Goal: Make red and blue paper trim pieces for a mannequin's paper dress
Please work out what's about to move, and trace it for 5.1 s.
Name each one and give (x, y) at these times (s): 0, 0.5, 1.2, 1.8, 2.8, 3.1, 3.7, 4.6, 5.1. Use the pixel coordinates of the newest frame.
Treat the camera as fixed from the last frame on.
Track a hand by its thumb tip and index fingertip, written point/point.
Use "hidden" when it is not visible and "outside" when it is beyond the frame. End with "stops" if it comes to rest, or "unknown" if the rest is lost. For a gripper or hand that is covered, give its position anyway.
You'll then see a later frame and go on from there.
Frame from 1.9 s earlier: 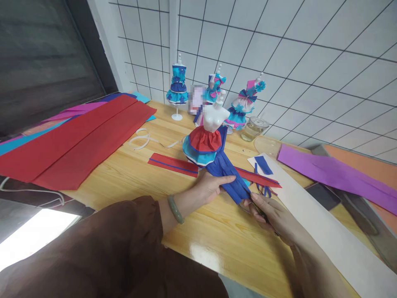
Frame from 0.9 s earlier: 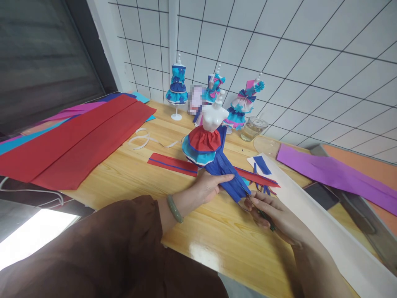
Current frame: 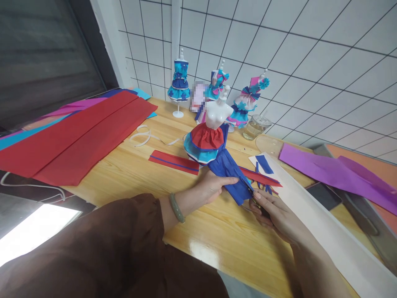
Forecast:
small black thread snips: (257, 202) (255, 197) (254, 194) (254, 194) (253, 192) (253, 190) (252, 189) (253, 189) (258, 201)
left hand: (242, 181)/(233, 166) (244, 182)/(233, 167) (244, 182)/(234, 166) (241, 176)/(234, 167) (243, 182)/(239, 174) (245, 183)/(240, 172) (244, 181)/(240, 170) (242, 177)/(239, 170) (235, 170)/(232, 165)
right hand: (253, 194)/(257, 209) (252, 193)/(255, 206) (252, 192)/(257, 206) (252, 193)/(255, 205) (249, 191)/(248, 201) (248, 191)/(248, 202) (249, 190)/(248, 202) (249, 190)/(248, 200) (254, 196)/(250, 204)

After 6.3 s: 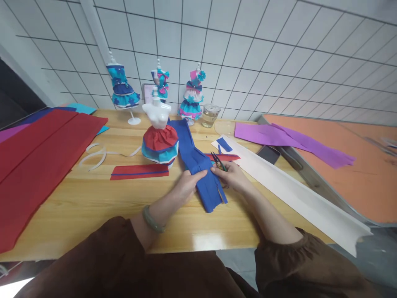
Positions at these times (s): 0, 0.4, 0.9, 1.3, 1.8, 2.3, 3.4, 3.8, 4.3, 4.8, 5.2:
small black thread snips: (219, 162) (218, 161) (221, 161) (218, 174) (218, 177) (217, 178) (217, 176) (219, 173) stops
left hand: (210, 171)/(210, 166) (202, 164)/(205, 162) (195, 159)/(192, 154) (193, 157)/(191, 153) (194, 158)/(192, 154) (194, 157)/(192, 154) (199, 158)/(196, 156) (200, 156)/(201, 156) (210, 163)/(205, 157) stops
right hand: (210, 168)/(214, 172) (210, 168)/(212, 170) (213, 165)/(213, 166) (218, 166)/(211, 177) (215, 169)/(213, 181) (214, 171)/(212, 183) (215, 169)/(213, 181) (217, 166)/(219, 182) (217, 164)/(225, 181) stops

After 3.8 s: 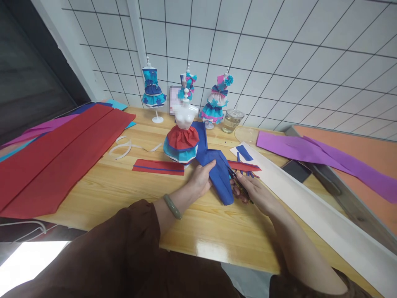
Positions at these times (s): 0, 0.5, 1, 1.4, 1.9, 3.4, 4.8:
dark blue crepe paper sheet: (216, 167) (217, 165) (215, 164) (215, 164) (215, 164) (216, 164) (224, 175)
small black thread snips: (238, 181) (238, 180) (235, 179) (236, 179) (236, 179) (236, 178) (248, 168)
left hand: (218, 160)/(219, 161) (228, 169)/(223, 162) (228, 169)/(224, 164) (227, 168)/(223, 163) (226, 168)/(222, 164) (227, 168)/(224, 164) (237, 183)/(237, 175)
right hand: (236, 173)/(236, 190) (236, 172)/(242, 191) (236, 172)/(239, 191) (236, 171)/(240, 191) (236, 172)/(239, 192) (235, 173)/(243, 189) (238, 173)/(238, 180)

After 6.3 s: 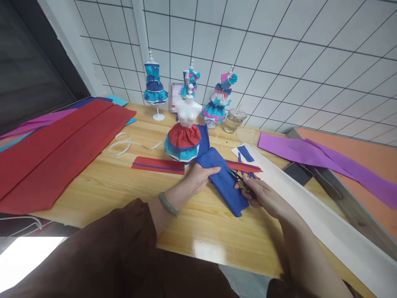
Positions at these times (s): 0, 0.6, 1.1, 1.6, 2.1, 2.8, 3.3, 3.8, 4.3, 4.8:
small black thread snips: (241, 182) (241, 181) (239, 181) (236, 181) (235, 180) (236, 179) stops
left hand: (224, 168)/(219, 159) (225, 170)/(218, 159) (228, 172)/(222, 161) (229, 171)/(223, 163) (230, 173)/(225, 164) (230, 174)/(224, 164) (229, 175)/(224, 164) (229, 174)/(223, 163) (234, 179)/(231, 166) (228, 171)/(223, 162)
right hand: (243, 176)/(236, 189) (242, 176)/(237, 190) (237, 174)/(234, 188) stops

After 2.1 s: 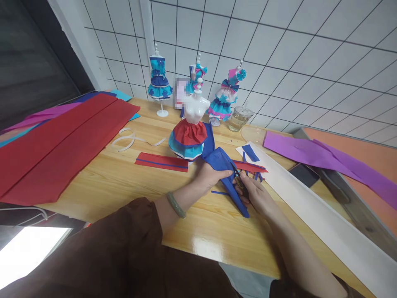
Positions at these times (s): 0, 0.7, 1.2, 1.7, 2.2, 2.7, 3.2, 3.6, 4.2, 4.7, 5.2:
dark blue crepe paper sheet: (223, 166) (224, 167) (224, 167) (224, 166) (227, 170) (227, 174) (228, 175) (229, 175) (230, 176) (230, 178) (231, 179)

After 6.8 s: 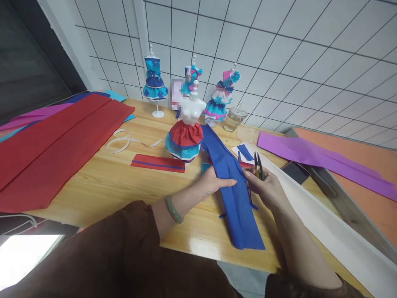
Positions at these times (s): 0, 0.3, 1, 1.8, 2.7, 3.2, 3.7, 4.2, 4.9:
dark blue crepe paper sheet: (233, 186) (230, 193) (225, 188) (225, 186) (226, 192) (224, 188) (223, 185) (225, 189) (225, 189)
small black thread snips: (259, 166) (253, 170) (248, 173) (249, 174) (246, 173) (236, 180) (234, 179) (235, 176) (245, 187)
left hand: (240, 184)/(236, 166) (234, 168)/(240, 174) (217, 156)/(215, 152) (223, 159)/(220, 155) (224, 162)/(218, 155) unknown
right hand: (244, 172)/(251, 177) (237, 179)/(249, 182) (233, 179)/(242, 182) (233, 178)/(240, 181) (233, 178)/(237, 180) (240, 177)/(233, 188) (237, 174)/(240, 193) (238, 173)/(240, 192) (251, 193)/(251, 205)

